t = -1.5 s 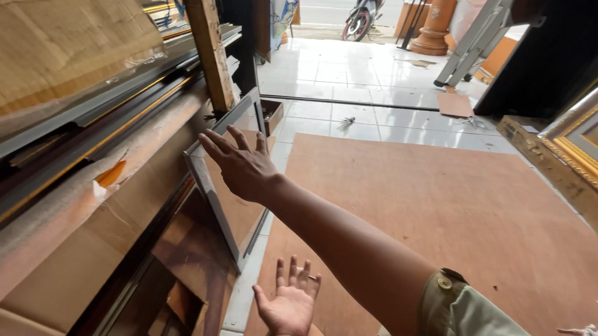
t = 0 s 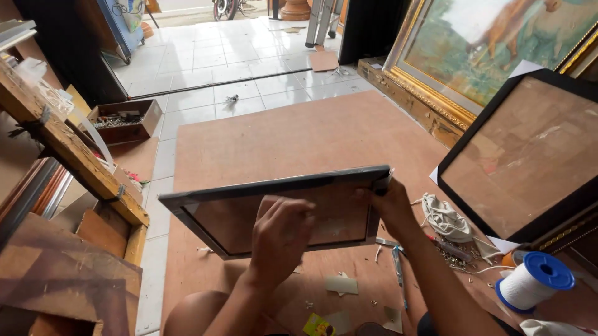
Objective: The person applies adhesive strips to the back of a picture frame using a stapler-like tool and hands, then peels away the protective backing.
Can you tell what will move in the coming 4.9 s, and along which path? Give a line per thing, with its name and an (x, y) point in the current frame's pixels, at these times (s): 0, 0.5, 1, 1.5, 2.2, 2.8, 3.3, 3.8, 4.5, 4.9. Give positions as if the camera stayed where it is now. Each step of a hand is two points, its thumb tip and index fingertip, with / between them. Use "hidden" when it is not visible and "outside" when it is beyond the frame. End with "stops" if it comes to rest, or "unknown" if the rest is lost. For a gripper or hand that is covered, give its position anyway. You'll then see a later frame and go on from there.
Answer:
dark picture frame with plywood backing: (280, 215) (286, 203) (288, 197) (283, 203) (282, 202) (279, 205) (282, 202) (287, 196) stops
small cardboard piece: (341, 284) (341, 284) (341, 284) (341, 284) (341, 284) (370, 236) (415, 161) (385, 172) (374, 176) (374, 177)
left hand: (310, 215)/(311, 210) (361, 162)/(355, 173) (355, 178)/(358, 169) (349, 187)/(356, 176) (347, 184)/(351, 178) (359, 181)/(351, 186) (378, 181)/(362, 188) (374, 157)/(373, 169) (377, 188)/(370, 171) (372, 183)/(364, 175)
right hand: (356, 193)/(362, 187) (354, 192)/(365, 181) (371, 192)/(378, 190) (367, 196)/(392, 167) (363, 269)/(355, 268) (392, 241)/(375, 237) (423, 169)/(421, 181) (388, 183)/(386, 182) (379, 185)/(380, 187) (379, 185)/(380, 189)

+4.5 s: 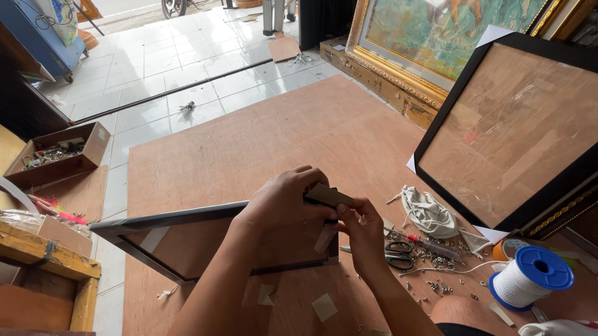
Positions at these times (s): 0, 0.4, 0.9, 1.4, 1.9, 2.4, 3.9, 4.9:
dark picture frame with plywood backing: (226, 241) (225, 239) (227, 237) (225, 234) (227, 234) (226, 236) (209, 283) (214, 327)
metal stapler with blue tip: (382, 288) (382, 288) (382, 288) (382, 288) hidden hidden (358, 231) (353, 311)
small cardboard piece: (330, 196) (331, 196) (330, 190) (327, 183) (322, 183) (324, 182) hidden outside
left hand: (332, 213)/(323, 192) (328, 205)/(319, 196) (325, 196)/(318, 190) (325, 189)/(311, 192) (328, 190)/(317, 187) (332, 187)/(329, 188) (344, 262)/(336, 251) outside/(338, 329)
right hand: (339, 203)/(342, 204) (339, 203)/(343, 206) (346, 209)/(360, 206) (318, 228)/(336, 191) (331, 197)/(336, 183) (334, 194)/(344, 186) (354, 245)/(344, 222) outside/(348, 309)

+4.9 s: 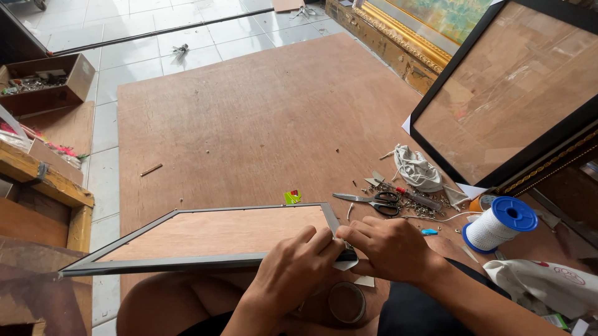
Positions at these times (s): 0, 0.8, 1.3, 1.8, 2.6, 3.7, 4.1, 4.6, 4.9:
dark picture frame with plywood backing: (220, 239) (216, 233) (206, 181) (229, 155) (232, 153) (227, 160) (228, 162) (227, 158) (230, 157)
metal stapler with blue tip: (344, 243) (364, 227) (357, 185) (351, 135) (351, 136) (334, 137) stops
small cardboard piece: (346, 263) (339, 261) (318, 188) (318, 147) (315, 130) (311, 137) (311, 133) (311, 135) (316, 134)
left hand: (340, 258)/(334, 246) (340, 265)/(323, 256) (322, 190)/(321, 171) (318, 144)/(309, 139) (319, 126)/(305, 127) (320, 128)/(315, 135) (320, 128)/(310, 125) (305, 137)/(308, 132) (300, 140)/(307, 128)
right hand: (340, 262)/(342, 234) (351, 259)/(341, 209) (337, 188)/(332, 183) (332, 144)/(333, 147) (330, 125)/(334, 129) (317, 137)/(319, 119) (319, 139)/(320, 129) stops

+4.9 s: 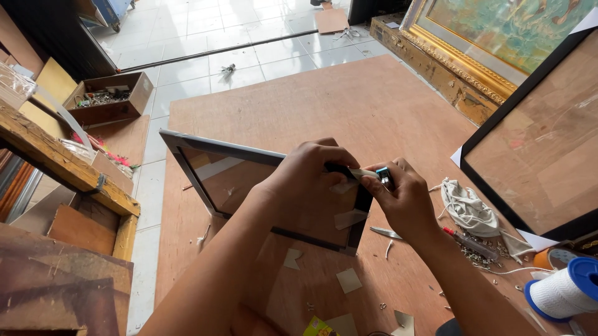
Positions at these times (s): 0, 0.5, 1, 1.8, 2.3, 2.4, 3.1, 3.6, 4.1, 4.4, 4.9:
dark picture frame with plywood backing: (271, 193) (270, 195) (272, 193) (268, 204) (248, 222) (244, 229) (235, 273) stops
metal stapler with blue tip: (386, 178) (387, 182) (384, 185) (394, 223) (398, 232) (379, 228) (346, 307) (342, 326) (338, 325) (334, 324) (354, 312)
small cardboard piece: (363, 175) (367, 177) (366, 175) (362, 195) (350, 244) (349, 254) (338, 328) outside outside outside (338, 331)
left hand: (345, 181)/(353, 169) (355, 176)/(351, 174) (358, 171)/(356, 170) (350, 192)/(349, 183) (342, 237)/(341, 229) (338, 250)/(337, 242) (328, 321)/(322, 317) (325, 335)/(325, 330) outside/(323, 328) outside/(321, 325) (324, 322)/(320, 318)
right hand: (366, 177)/(368, 170) (364, 182)/(366, 172) (362, 181)/(365, 166) (390, 182)/(375, 174) (393, 222)/(381, 210) (373, 251)/(361, 216) (342, 330)/(330, 294) outside/(327, 311) outside/(327, 308) outside/(327, 309) (326, 329)/(335, 293)

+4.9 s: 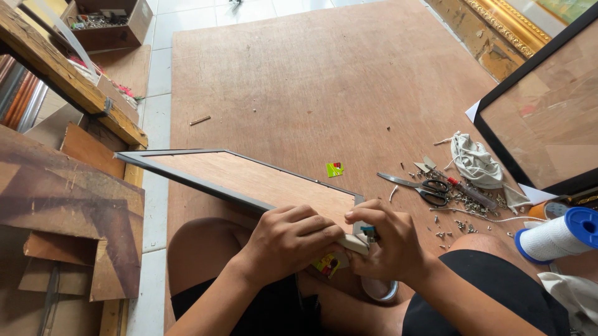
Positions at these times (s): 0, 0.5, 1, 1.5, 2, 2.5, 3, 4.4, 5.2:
dark picture frame with plywood backing: (257, 189) (266, 143) (285, 133) (353, 105) (363, 83) (319, 115) (324, 91) (319, 86) (315, 93)
metal stapler with blue tip: (367, 233) (396, 166) (420, 134) (457, 180) (446, 187) (443, 189) (480, 67) (483, 83) (376, 224)
small cardboard piece: (354, 245) (371, 162) (394, 117) hidden hidden hidden hidden hidden hidden
left hand: (342, 236)/(337, 234) (361, 162)/(357, 131) (313, 118)/(284, 85) (300, 40)/(259, 38) (371, 21)/(323, 4) (377, 78)/(344, 60) (417, 24)/(423, 19) (401, 26)/(394, 14) (409, 40)/(381, 39)
right hand: (339, 247)/(350, 216) (368, 165)/(367, 154) (405, 117)/(400, 110) (497, 144)/(489, 141) (480, 148)/(472, 146) (441, 153)/(435, 149) (452, 50)/(465, 23) (469, 48)/(455, 85) (346, 255)/(353, 230)

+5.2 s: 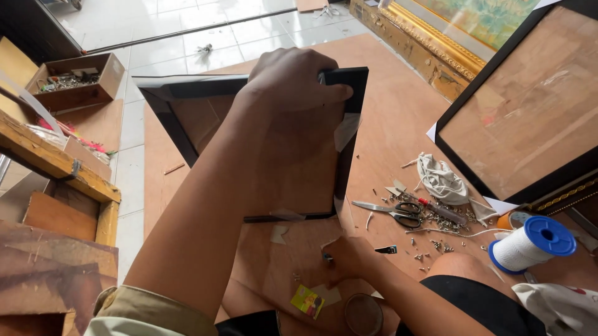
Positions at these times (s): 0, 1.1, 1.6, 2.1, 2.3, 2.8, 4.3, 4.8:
dark picture frame with plywood backing: (271, 145) (271, 150) (270, 152) (272, 157) (269, 157) (269, 149) (268, 138) (267, 145)
metal stapler with blue tip: (355, 255) (432, 154) (434, 145) (398, 146) (405, 138) (410, 147) (390, 123) (393, 136)
small cardboard piece: (327, 295) (415, 107) (415, 108) (387, 109) (375, 109) (374, 94) (362, 74) (362, 77)
left hand: (347, 93)/(324, 91) (363, 65)/(343, 98) (367, 77)/(367, 103) (387, 120)/(371, 113) (365, 134)/(360, 111) (361, 106)/(351, 96) (358, 90)/(367, 80) (361, 80)/(349, 86)
right hand: (329, 291)/(334, 263) (420, 108)/(413, 130) (413, 115)/(422, 109) (364, 131)/(377, 141) (369, 127)/(383, 132) (391, 123)/(399, 124) (364, 102)/(388, 102) (363, 102)/(385, 97)

